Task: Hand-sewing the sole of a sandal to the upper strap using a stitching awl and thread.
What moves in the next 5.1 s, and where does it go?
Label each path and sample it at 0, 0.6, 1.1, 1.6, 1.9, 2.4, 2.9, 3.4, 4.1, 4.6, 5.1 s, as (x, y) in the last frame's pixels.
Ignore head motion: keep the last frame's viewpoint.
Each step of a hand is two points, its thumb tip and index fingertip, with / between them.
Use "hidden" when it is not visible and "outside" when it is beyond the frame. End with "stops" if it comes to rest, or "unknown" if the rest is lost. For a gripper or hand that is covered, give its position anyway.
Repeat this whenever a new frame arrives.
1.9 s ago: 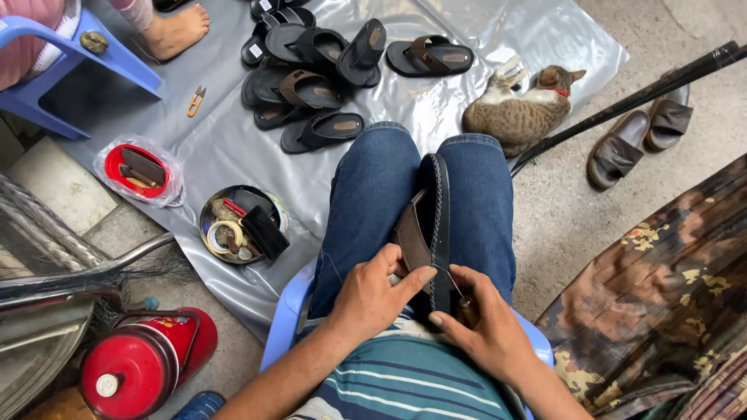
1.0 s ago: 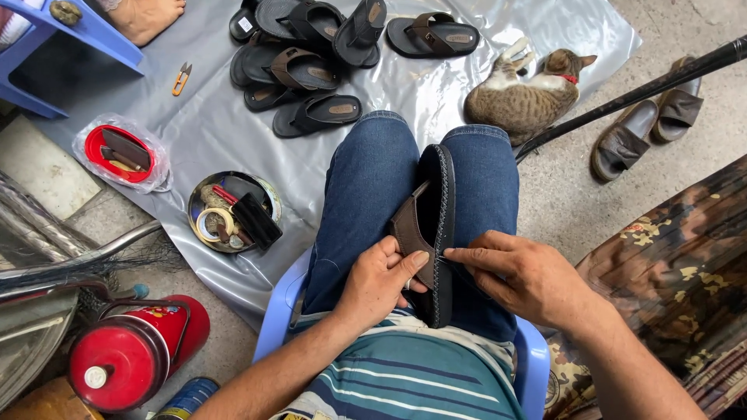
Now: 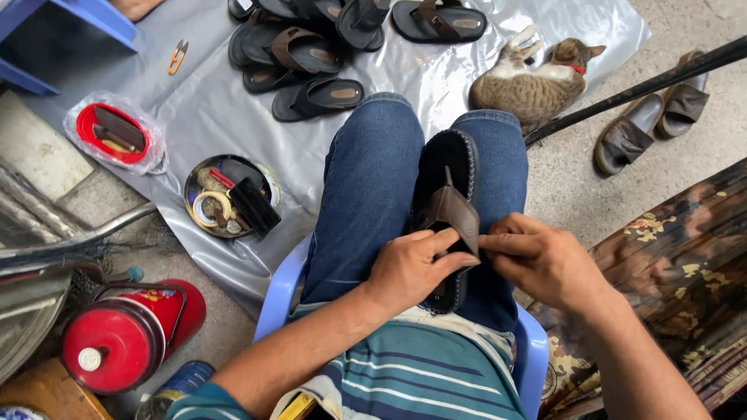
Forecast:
black sandal with brown strap: (448, 216) (448, 216) (451, 216) (459, 219) (503, 204) (510, 205) (476, 210) (449, 220) (447, 215) (444, 220) (453, 214)
stitching awl: hidden hidden hidden (510, 245) (526, 270) (527, 264) (501, 250) hidden hidden (517, 238) (495, 253)
thin sewing thread: hidden hidden hidden hidden hidden (502, 250) (463, 250) (427, 251) (458, 248) (479, 247) (478, 248)
left hand: (468, 256)/(465, 235) (476, 255)/(471, 230) (481, 257)/(473, 229) (480, 288)/(487, 256) (516, 296)/(512, 276) (497, 272)/(502, 259) (448, 267)/(457, 255) (408, 263)/(413, 261) (435, 255)/(429, 250) (411, 263)/(447, 238) (467, 264)/(473, 230)
right hand: (492, 260)/(474, 243) (483, 246)/(475, 234) (483, 242)/(482, 232) (504, 243)/(500, 235) (536, 241)/(533, 244) (526, 248)/(529, 245) (497, 250)/(492, 241) (477, 248)/(468, 237) (476, 250)/(464, 236) (546, 263)/(512, 233) (519, 270)/(485, 237)

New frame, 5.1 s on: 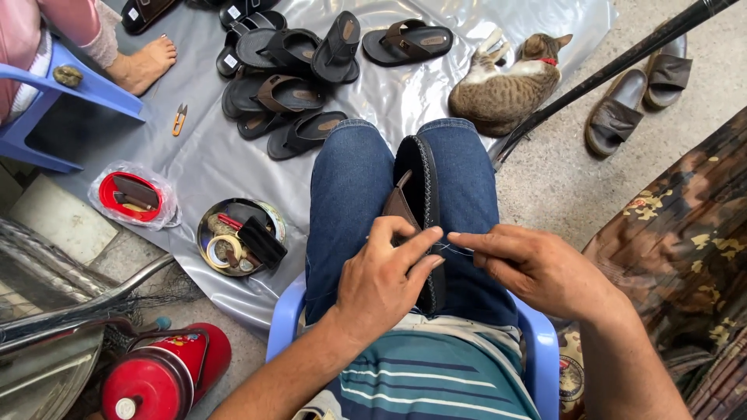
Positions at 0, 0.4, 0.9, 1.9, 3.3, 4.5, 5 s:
stitching awl: (460, 247) (470, 255) (479, 253) (483, 263) (479, 246) (443, 243) hidden
left hand: (436, 262)/(436, 229) (430, 253)/(433, 246) (430, 272)/(434, 265) (402, 267)/(406, 258) (407, 254)/(412, 251) (422, 246)/(408, 269) (421, 250)/(415, 265)
right hand: (485, 260)/(449, 234) (441, 257)/(440, 264) (450, 260)/(452, 265) (450, 270)/(446, 265) (450, 245)/(447, 246) (459, 248)/(439, 242) (460, 246)/(437, 239)

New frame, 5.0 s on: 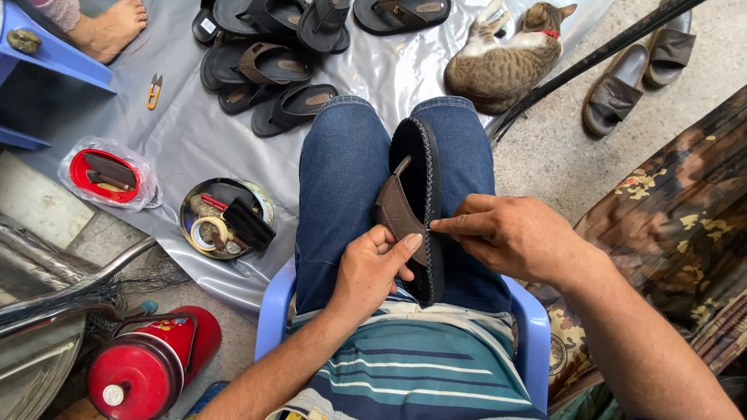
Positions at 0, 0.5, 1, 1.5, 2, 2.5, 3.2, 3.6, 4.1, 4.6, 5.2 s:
stitching awl: hidden hidden hidden hidden hidden (482, 215) (480, 233) (474, 241) (499, 228) (478, 216) (489, 233)
thin sewing thread: hidden hidden (392, 254) (399, 241) (421, 234) (446, 226) (440, 232) (439, 234) (451, 226) (383, 245) (437, 231)
left hand: (418, 238)/(411, 253) (428, 244)/(423, 256) (377, 266)/(383, 263) (390, 245)/(393, 234) (405, 255)/(393, 246) (414, 257)/(410, 221) (429, 240)/(433, 232) (426, 256)/(433, 249) (385, 268)/(390, 259) (207, 245)/(224, 286) (408, 239)/(407, 254)
right hand: (460, 235)/(435, 228) (447, 239)/(439, 236) (444, 237)/(444, 232) (442, 237)/(437, 229) (443, 238)/(435, 230) (510, 235)/(470, 206) (448, 239)/(449, 244) (444, 251)/(447, 251) (474, 236)/(461, 199) (447, 215)/(449, 214) (455, 224)/(450, 219)

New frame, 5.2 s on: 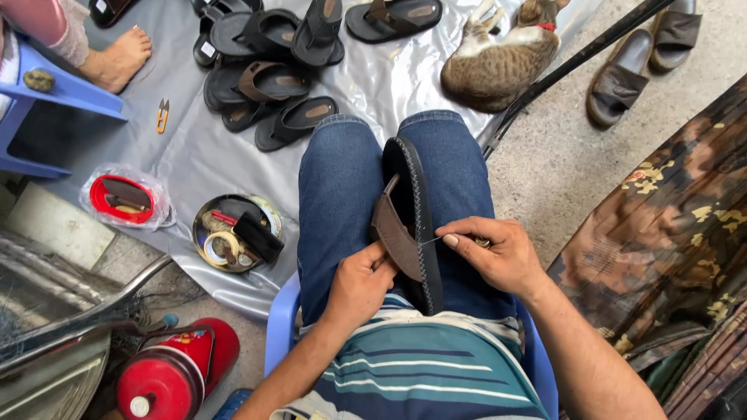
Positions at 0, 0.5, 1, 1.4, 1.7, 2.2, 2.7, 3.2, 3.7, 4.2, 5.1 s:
stitching awl: (480, 240) (501, 297) (515, 231) (426, 233) (420, 230) hidden hidden hidden hidden hidden hidden
thin sewing thread: (430, 240) (440, 266) (447, 252) hidden hidden hidden hidden hidden hidden (378, 258) hidden
left hand: (402, 249)/(403, 264) (311, 291)/(331, 286) (413, 250)/(381, 264) (402, 237)/(401, 234) (400, 240)/(397, 245) (406, 241)/(404, 237) (414, 252)/(410, 242) (412, 256)/(409, 247) (413, 255)/(411, 245) (360, 273)/(365, 269) (386, 249)/(374, 243)
right hand: (446, 233)/(440, 229) (470, 307)/(460, 304) (527, 252)/(505, 226) (447, 248)/(421, 230) (448, 242)/(419, 227) (454, 244)/(426, 233) (442, 246)/(423, 235) (436, 239)/(420, 234) (430, 234)/(421, 232) (435, 242)/(424, 228) (430, 238)/(426, 235)

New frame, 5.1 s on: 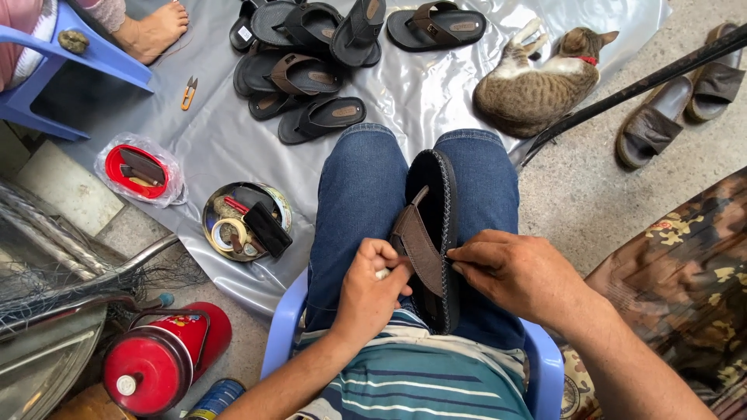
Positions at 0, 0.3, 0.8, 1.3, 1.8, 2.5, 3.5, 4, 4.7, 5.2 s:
stitching awl: hidden hidden (503, 251) (513, 300) (492, 269) hidden (491, 268) stops
thin sewing thread: hidden hidden (463, 265) (460, 273) (457, 271) (471, 275) (390, 265) (404, 280) (454, 264) (406, 290)
left hand: (408, 268)/(396, 260) (404, 274)/(417, 259) (396, 278)/(431, 255) (439, 282)/(456, 271) (439, 295)/(451, 285) (428, 292)/(442, 287) (316, 263)/(312, 243) (291, 272)/(295, 237) (410, 302)/(406, 269) (326, 248)/(341, 269)
right hand: (457, 265)/(453, 261) (460, 277)/(447, 254) (537, 276)/(500, 244) (494, 316)/(465, 277) (475, 272)/(477, 272) outside/(736, 252) (462, 264)/(467, 268) stops

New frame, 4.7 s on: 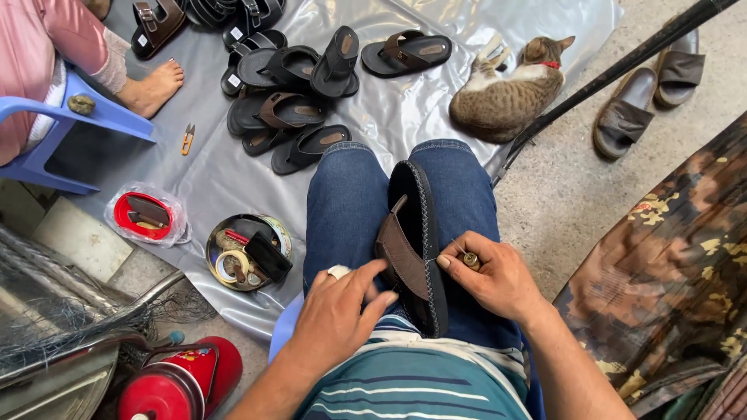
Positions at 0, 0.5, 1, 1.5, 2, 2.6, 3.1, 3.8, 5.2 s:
stitching awl: (469, 259) (471, 255) (474, 262) (474, 260) (453, 258) (443, 258) (654, 228) (429, 199) (522, 248)
thin sewing thread: (431, 258) (385, 285) (431, 261) (429, 259) (420, 252) (367, 258) (471, 245) hidden (358, 262)
left hand: (391, 297)/(385, 267) (304, 251)/(318, 268) (405, 271)/(397, 278) (401, 258)/(410, 247) (382, 258)/(388, 256) (307, 235)/(319, 230) (333, 258)/(328, 234) (404, 280)/(397, 258) (171, 282)/(160, 262)
right hand: (443, 260)/(447, 263) (442, 259)/(445, 261) (441, 263)/(441, 260) (440, 260)/(441, 261) (431, 263)/(414, 241) (418, 267)/(419, 266) (671, 172)/(693, 181) (406, 211)/(421, 169) (484, 244)/(483, 240)

